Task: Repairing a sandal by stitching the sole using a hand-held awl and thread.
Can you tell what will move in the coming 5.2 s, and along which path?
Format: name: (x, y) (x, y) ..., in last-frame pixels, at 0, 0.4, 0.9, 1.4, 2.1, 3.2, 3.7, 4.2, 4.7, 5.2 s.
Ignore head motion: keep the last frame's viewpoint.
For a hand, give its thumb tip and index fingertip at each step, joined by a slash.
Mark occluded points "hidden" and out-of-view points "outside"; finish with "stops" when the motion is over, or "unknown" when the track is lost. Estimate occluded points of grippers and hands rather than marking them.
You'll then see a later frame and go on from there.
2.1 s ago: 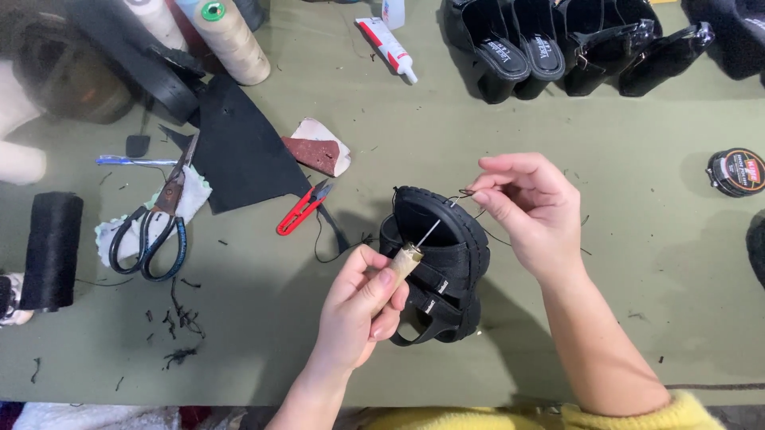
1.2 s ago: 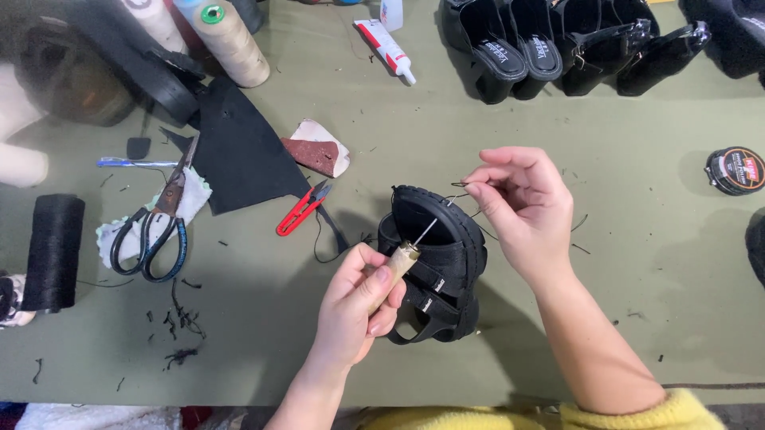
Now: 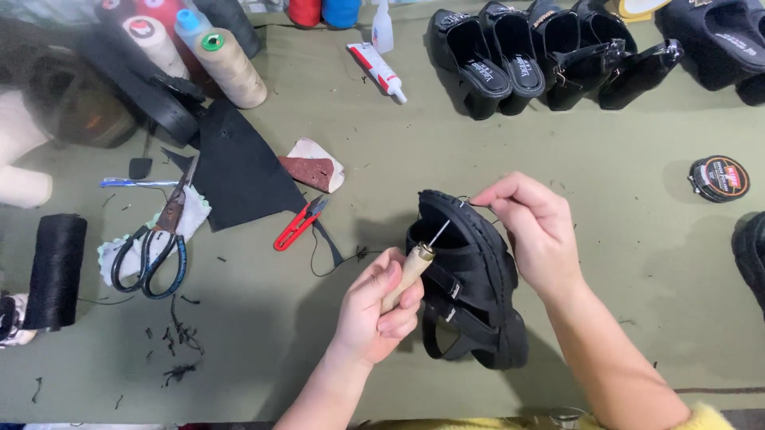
black strapped sandal: (469, 277) (451, 223) (469, 228) (474, 217) (482, 208) (472, 207) (467, 211) (472, 213) (469, 211) (488, 206)
wooden-handled awl: (416, 263) (428, 224) (449, 229) (451, 219) (462, 218) (458, 219) (453, 227) (457, 228) (452, 233) (454, 243)
long black stitching thread: (469, 201) (398, 195) (407, 225) (411, 216) (416, 211) (404, 223) (397, 234) (400, 234) (397, 231) (414, 216)
left hand: (397, 264)/(401, 273) (413, 230)/(412, 238) (448, 243)/(441, 268) (449, 231)/(449, 257) (459, 220)/(464, 251) (438, 222)/(455, 255) (433, 234)/(450, 264) (439, 233)/(453, 267) (433, 241)/(450, 272) (456, 258)/(431, 285)
right hand: (501, 206)/(478, 210) (472, 191)/(482, 167) (484, 189)/(504, 174) (493, 171)/(509, 164) (500, 167)/(515, 158) (487, 167)/(501, 158) (485, 172)/(486, 156) (491, 174)/(498, 150) (481, 176)/(514, 120) (514, 166)/(545, 118)

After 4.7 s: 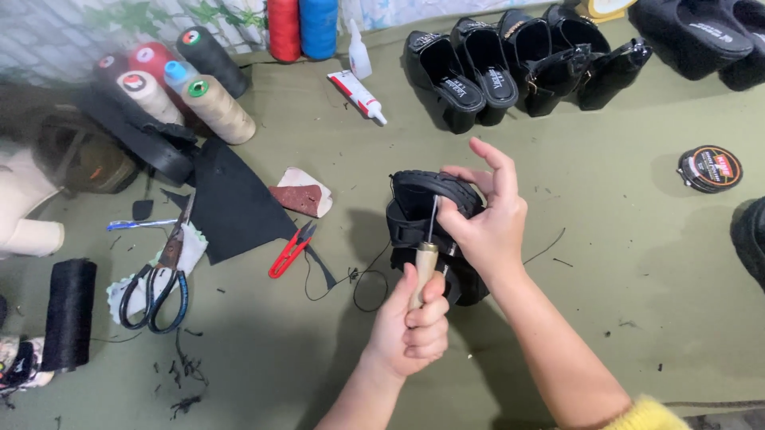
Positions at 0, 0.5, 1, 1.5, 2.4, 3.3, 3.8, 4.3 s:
black strapped sandal: (438, 236) (458, 229) (465, 237) (467, 241) (462, 247) (464, 244) stops
wooden-handled awl: (427, 258) (431, 266) (423, 265) (424, 262) (390, 261) (384, 257) (410, 272) (420, 269)
long black stitching thread: (373, 260) (391, 244) (396, 246) (398, 246) (408, 235) (416, 220) (404, 237) (400, 240)
left hand: (409, 266)/(427, 297) (434, 282)/(412, 310) (422, 279)/(422, 310) (426, 276)/(410, 312) (374, 273)/(364, 301) (382, 267)/(333, 284) (406, 286)/(365, 320) (419, 287)/(398, 316)
right hand: (447, 202)/(471, 147) (478, 189)/(503, 140) (484, 198)/(482, 169) (490, 201)/(482, 176) (486, 202)/(475, 183) (487, 205)/(487, 182) (480, 204)/(479, 185) (479, 199)/(481, 181)

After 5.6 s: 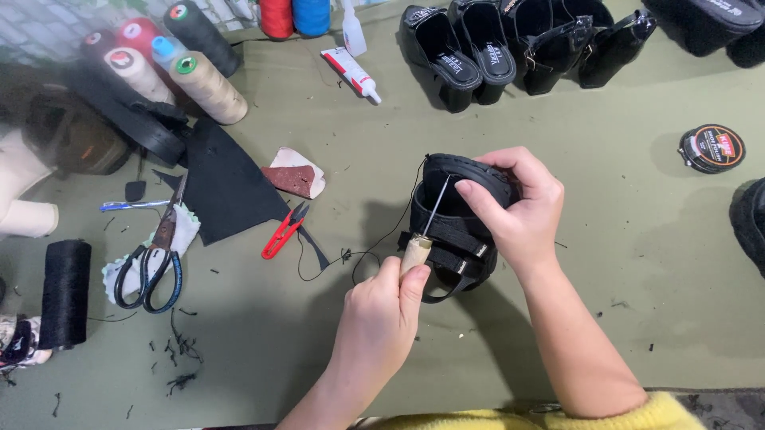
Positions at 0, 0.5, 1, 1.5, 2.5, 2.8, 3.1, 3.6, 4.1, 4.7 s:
black strapped sandal: (459, 225) (465, 226) (467, 228) (472, 230) (469, 234) (463, 237) (457, 238) (464, 227) (445, 232) (428, 244)
wooden-handled awl: (417, 251) (419, 250) (414, 247) (405, 235) (403, 230) (400, 230) (397, 231) (224, 282) (90, 331) (375, 188)
long black stitching thread: (394, 227) (399, 227) (402, 223) (423, 204) (424, 203) (419, 204) (412, 202) (344, 221) (321, 294) (345, 220)
left hand: (420, 271)/(400, 297) (421, 270)/(402, 296) (418, 267)/(393, 284) (408, 245)/(385, 249) (415, 243)/(389, 232) (411, 242)/(386, 233) (408, 242)/(385, 231) (228, 295)/(234, 269) (111, 336)/(130, 310) (403, 200)/(408, 177)
right hand: (463, 179)/(477, 172) (471, 182)/(484, 172) (477, 183)/(490, 173) (493, 185)/(502, 175) (489, 184)/(494, 177) (478, 190)/(486, 180) (471, 191)/(478, 183) (490, 179)/(495, 171) (492, 176)/(470, 165) (466, 206)/(468, 190)

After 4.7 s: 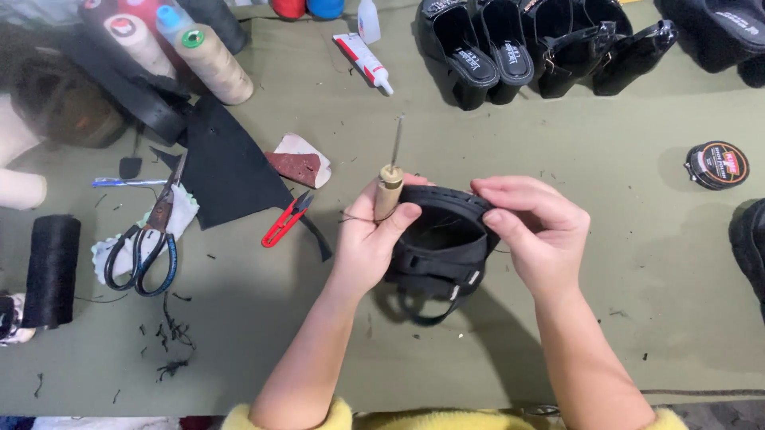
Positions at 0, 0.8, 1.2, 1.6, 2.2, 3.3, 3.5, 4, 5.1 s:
black strapped sandal: (440, 248) (423, 285) (423, 281) (424, 288) (420, 295) (411, 299) (411, 307) (389, 305) (390, 309)
wooden-handled awl: (388, 188) (381, 204) (379, 210) (377, 219) (375, 235) (351, 237) (350, 247) (324, 246) (341, 260)
long black stitching thread: (356, 219) (457, 210) (460, 201) (442, 210) (427, 211) (445, 231) (436, 216) (432, 229) hidden
left hand: (418, 203)/(423, 178) (408, 231)/(405, 200) (397, 240)/(396, 213) (400, 240)/(404, 216) (395, 251)/(398, 230) (377, 253)/(385, 232) (379, 264)/(395, 248) (359, 264)/(369, 239) (374, 269)/(370, 242)
right hand: (482, 212)/(484, 196) (466, 173)/(453, 198) (484, 143)/(473, 166) (473, 155)/(467, 172) (431, 236)/(429, 229) (502, 164)/(477, 146) (470, 170)/(449, 158) (462, 253)/(461, 268) unknown

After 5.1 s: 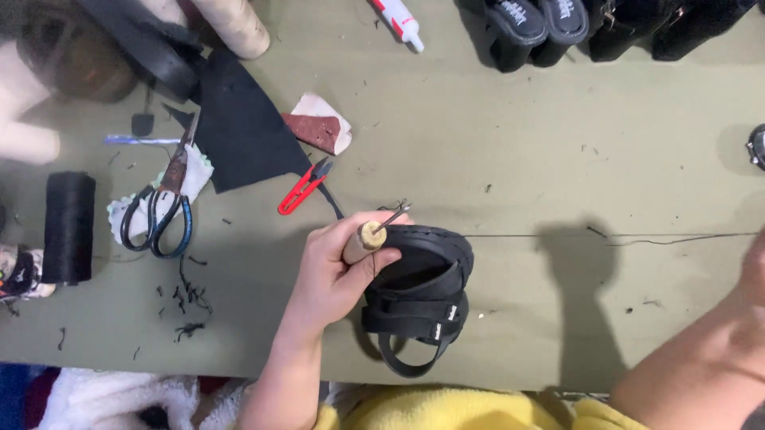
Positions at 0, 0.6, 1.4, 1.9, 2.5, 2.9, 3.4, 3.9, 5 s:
black strapped sandal: (418, 294) (420, 296) (418, 287) (426, 283) (451, 238) (454, 233) (463, 232) (463, 232) (415, 271)
wooden-handled awl: (367, 238) (369, 243) (359, 226) (381, 218) (400, 221) (352, 279) (376, 268) (369, 267) (344, 224)
long black stitching thread: hidden (600, 244) (604, 205) (608, 160) (598, 152) (604, 145) (608, 145) (609, 148) (464, 234)
left hand: (403, 249)/(399, 219) (405, 258)/(403, 225) (393, 238)/(396, 214) (414, 232)/(417, 202) (416, 234)/(411, 223) (412, 264)/(415, 268) (436, 268)/(429, 281) (426, 275)/(420, 286) (384, 230)/(391, 208)

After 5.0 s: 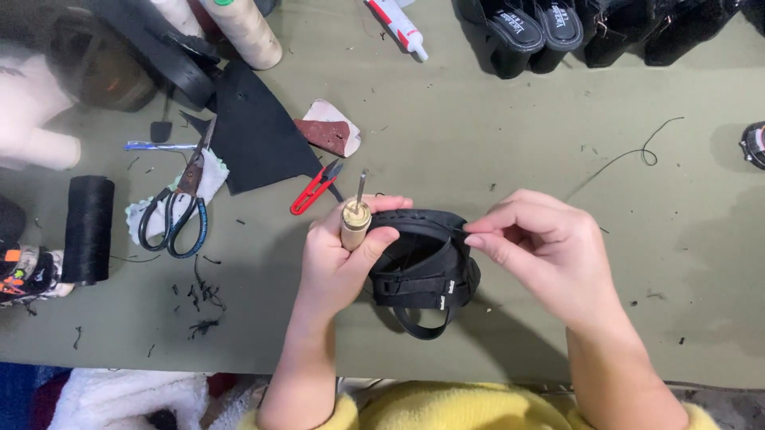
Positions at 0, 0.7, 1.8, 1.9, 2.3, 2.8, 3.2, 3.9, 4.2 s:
black strapped sandal: (423, 265) (422, 255) (452, 254) (454, 252) (450, 255) (456, 251) (463, 260) (455, 250) (452, 252)
wooden-handled awl: (355, 221) (350, 199) (389, 258) (392, 253) (396, 256) (450, 256) (216, 150) (425, 225) (418, 248)
long black stitching thread: (469, 232) (524, 205) (566, 205) (566, 205) (566, 205) (566, 205) (398, 206) (562, 208) (562, 208)
left hand: (393, 226)/(400, 206) (388, 204)/(393, 189) (410, 272)/(414, 260) (410, 266)/(415, 259) (413, 268)/(415, 272) (451, 259)/(441, 279) (267, 162)/(265, 154) (422, 228)/(411, 240) (416, 253)/(396, 261)
right hand: (470, 235)/(471, 237) (522, 205)/(529, 216) (446, 292)/(444, 268) (447, 292)/(444, 268) (447, 293)/(440, 275) (451, 293)/(443, 286) (456, 305)/(446, 283) (433, 311)/(449, 240) (429, 307)/(446, 241)

